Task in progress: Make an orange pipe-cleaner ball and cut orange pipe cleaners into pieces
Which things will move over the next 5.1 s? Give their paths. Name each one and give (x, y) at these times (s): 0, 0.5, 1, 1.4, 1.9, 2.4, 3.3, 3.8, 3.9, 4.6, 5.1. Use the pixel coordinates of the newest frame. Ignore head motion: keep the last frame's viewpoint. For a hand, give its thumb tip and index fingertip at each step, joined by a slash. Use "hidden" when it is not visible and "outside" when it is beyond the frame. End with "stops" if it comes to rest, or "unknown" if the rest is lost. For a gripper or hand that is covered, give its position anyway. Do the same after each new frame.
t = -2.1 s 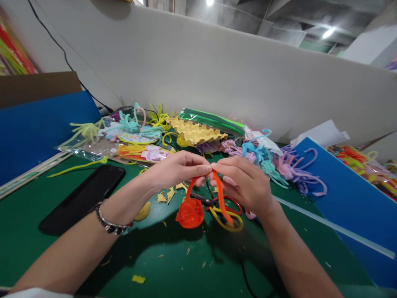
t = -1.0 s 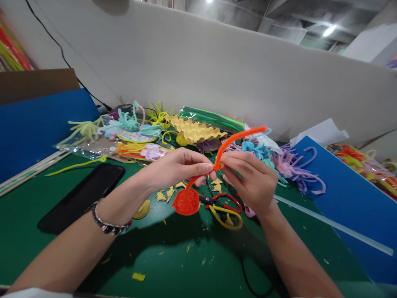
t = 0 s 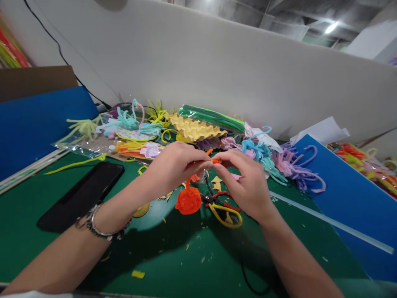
orange pipe-cleaner ball with stem: (189, 200) (184, 193) (188, 206) (191, 210) (197, 203) (193, 202) (191, 198) (190, 202) (187, 201) (190, 203) (185, 204)
left hand: (215, 163)/(205, 173) (208, 159)/(201, 166) (213, 160)/(207, 173) (217, 162)/(212, 175) (216, 166)/(215, 173) (215, 164)/(215, 166) (213, 161)/(211, 162) (213, 165)/(213, 165) (213, 166)/(213, 169) (217, 172)/(204, 176) (215, 167)/(215, 172)
right hand: (215, 164)/(211, 164) (214, 163)/(211, 169) (220, 168)/(209, 163) (219, 169)/(215, 168) (221, 163)/(221, 163) (222, 167)/(214, 163) (219, 162)/(218, 172) (219, 161)/(230, 177) (218, 162)/(227, 177) (216, 161)/(228, 180) (222, 159)/(233, 179)

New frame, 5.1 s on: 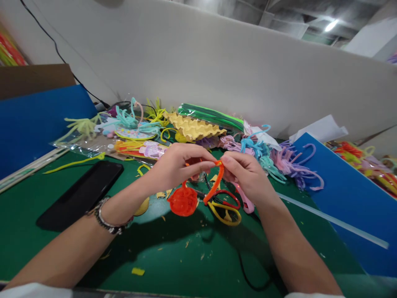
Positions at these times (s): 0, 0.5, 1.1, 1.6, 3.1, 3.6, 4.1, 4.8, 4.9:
orange pipe-cleaner ball with stem: (184, 201) (192, 197) (191, 196) (181, 213) (189, 204) (201, 218) (184, 211) (202, 213) (193, 204)
left hand: (214, 164)/(214, 169) (214, 167)/(215, 161) (220, 161)/(217, 171) (221, 165)/(208, 167) (221, 179)/(212, 185) (225, 171)/(211, 189) (219, 169)/(226, 162) (221, 179)/(217, 180) (221, 176)/(215, 180)
right hand: (221, 157)/(231, 177) (219, 154)/(226, 176) (222, 158)/(226, 179) (220, 166)/(229, 185) (220, 170)/(233, 188) (220, 180)/(220, 198) (231, 162)/(235, 184) (222, 168)/(234, 187) (220, 169)/(232, 187)

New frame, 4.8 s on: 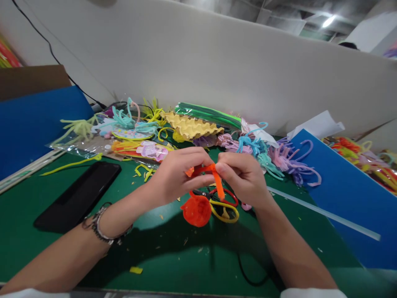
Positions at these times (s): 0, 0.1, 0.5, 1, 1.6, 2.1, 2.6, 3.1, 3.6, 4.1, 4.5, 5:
orange pipe-cleaner ball with stem: (197, 210) (187, 202) (186, 212) (179, 192) (175, 196) (179, 206) (193, 230) (191, 205) (177, 202) (198, 214) (185, 199) (173, 204)
left hand: (215, 176)/(212, 177) (215, 174)/(210, 177) (212, 164)/(205, 183) (210, 158)/(208, 147) (214, 166)/(216, 173) (208, 166)/(205, 169) (220, 166)/(214, 181) (214, 158)/(212, 143) (214, 163)/(216, 162) (211, 176)/(216, 178) (207, 166)/(208, 167) (209, 166)/(208, 166)
right hand: (216, 165)/(228, 184) (214, 166)/(226, 184) (212, 172)/(220, 189) (220, 155)/(226, 176) (220, 163)/(228, 183) (213, 163)/(226, 181) (217, 169)/(218, 186) (226, 158)/(231, 178) (222, 160)/(227, 180) (221, 166)/(225, 182) (214, 165)/(225, 181) (215, 163)/(226, 181)

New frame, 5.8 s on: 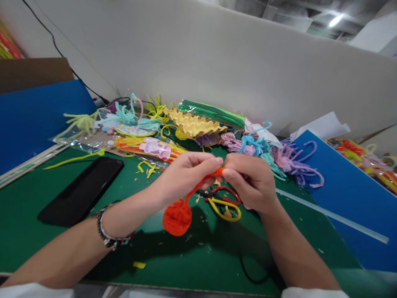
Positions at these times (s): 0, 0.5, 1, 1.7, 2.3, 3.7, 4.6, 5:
orange pipe-cleaner ball with stem: (177, 218) (194, 201) (206, 209) (200, 218) (200, 220) (191, 204) (177, 191) (184, 204)
left hand: (224, 161)/(218, 177) (219, 165)/(227, 158) (216, 165)/(225, 187) (218, 167)/(210, 168) (220, 165)/(214, 174) (217, 159)/(213, 175) (211, 164)/(207, 179) (216, 163)/(227, 173)
right hand: (223, 170)/(228, 190) (230, 159)/(234, 180) (230, 162)/(227, 179) (217, 163)/(228, 181) (220, 168)/(227, 182) (221, 163)/(218, 162) (216, 165)/(226, 177) (228, 154)/(236, 170)

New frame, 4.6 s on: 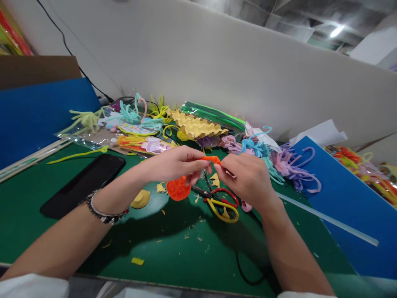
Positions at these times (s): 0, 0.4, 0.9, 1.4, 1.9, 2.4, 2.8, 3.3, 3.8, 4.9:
orange pipe-cleaner ball with stem: (179, 189) (185, 202) (203, 185) (197, 172) (219, 159) (216, 150) (208, 144) (209, 141) (178, 224) (172, 213)
left hand: (213, 165)/(208, 179) (218, 163)/(228, 174) (223, 161)/(224, 174) (201, 155)/(204, 163) (206, 164)/(205, 171) (199, 155)/(197, 160) (198, 146)/(192, 151) (193, 147)/(188, 154) (199, 186)/(195, 196) (192, 179)/(194, 186)
right hand: (217, 165)/(226, 177) (229, 155)/(236, 171) (269, 148)/(270, 171) (244, 150)/(261, 140) (225, 155)/(225, 167) (240, 145)/(234, 153) (239, 146)/(237, 157) (233, 150)/(235, 167) (204, 194)/(212, 191) (221, 207)/(212, 200)

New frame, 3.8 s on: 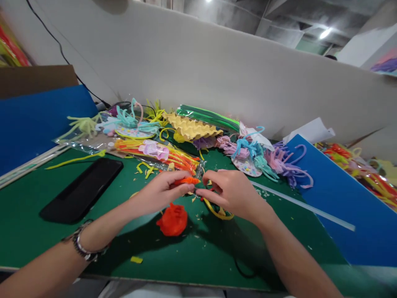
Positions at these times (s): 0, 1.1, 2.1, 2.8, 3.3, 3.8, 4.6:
orange pipe-cleaner ball with stem: (173, 220) (168, 211) (172, 204) (176, 201) stops
scissors with red and yellow handles: (208, 201) (203, 194) (214, 192) (211, 204) (211, 205) (211, 205) (215, 199)
left hand: (192, 184)/(189, 194) (186, 178)/(189, 184) (188, 186)/(189, 187) (190, 188)/(193, 187) (190, 190)/(192, 188) (191, 189)/(194, 189) (190, 188)/(192, 192)
right hand: (197, 191)/(206, 189) (217, 205)/(208, 199) (210, 198)/(219, 203) (200, 221)/(217, 213) (202, 219)/(216, 215) (202, 217)/(215, 218) (209, 212)/(219, 214)

